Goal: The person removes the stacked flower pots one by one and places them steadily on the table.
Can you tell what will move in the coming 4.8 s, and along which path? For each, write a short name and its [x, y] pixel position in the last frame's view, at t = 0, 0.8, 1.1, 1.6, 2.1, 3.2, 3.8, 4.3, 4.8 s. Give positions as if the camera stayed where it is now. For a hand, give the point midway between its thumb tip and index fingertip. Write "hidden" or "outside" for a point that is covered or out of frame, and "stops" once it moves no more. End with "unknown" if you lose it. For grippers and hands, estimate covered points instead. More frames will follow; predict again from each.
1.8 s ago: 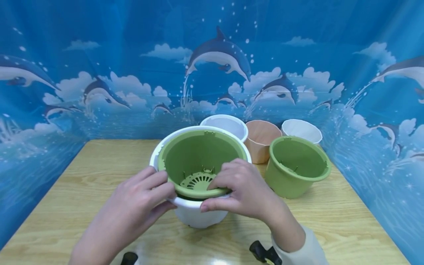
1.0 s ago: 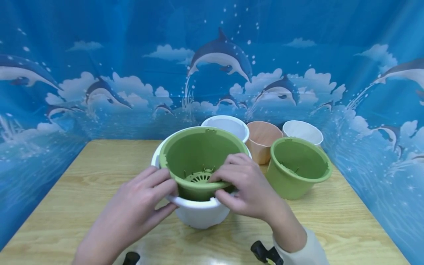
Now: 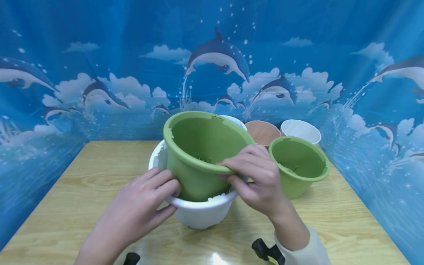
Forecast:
green plastic flower pot: [207, 156] [213, 146] [216, 139] [219, 132] [223, 129] [243, 116] [269, 110] [271, 122] [260, 140]
large white plastic flower pot: [198, 185] [194, 183] [191, 182] [188, 181] [186, 181] [183, 180] [177, 179] [163, 177] [159, 176]
left hand: [177, 202] [177, 206] [176, 206] [177, 207] [176, 208] [177, 210] [173, 210] [168, 203] [167, 201]
right hand: [219, 170] [234, 164] [240, 162] [249, 160] [256, 157] [282, 156] [287, 146] [285, 138] [271, 139]

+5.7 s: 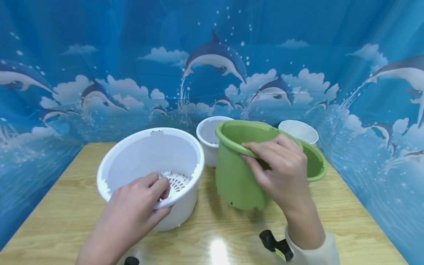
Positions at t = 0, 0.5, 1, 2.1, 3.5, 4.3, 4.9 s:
green plastic flower pot: [252, 162] [250, 168] [247, 175] [243, 181] [243, 176] [243, 176] hidden
large white plastic flower pot: [154, 177] [154, 177] [154, 177] [154, 178] [154, 176] [162, 165] hidden
left hand: [165, 201] [166, 201] [167, 201] [167, 201] [169, 200] [175, 187] unknown
right hand: [243, 149] [236, 156] [230, 165] [226, 184] [237, 201] [234, 203] unknown

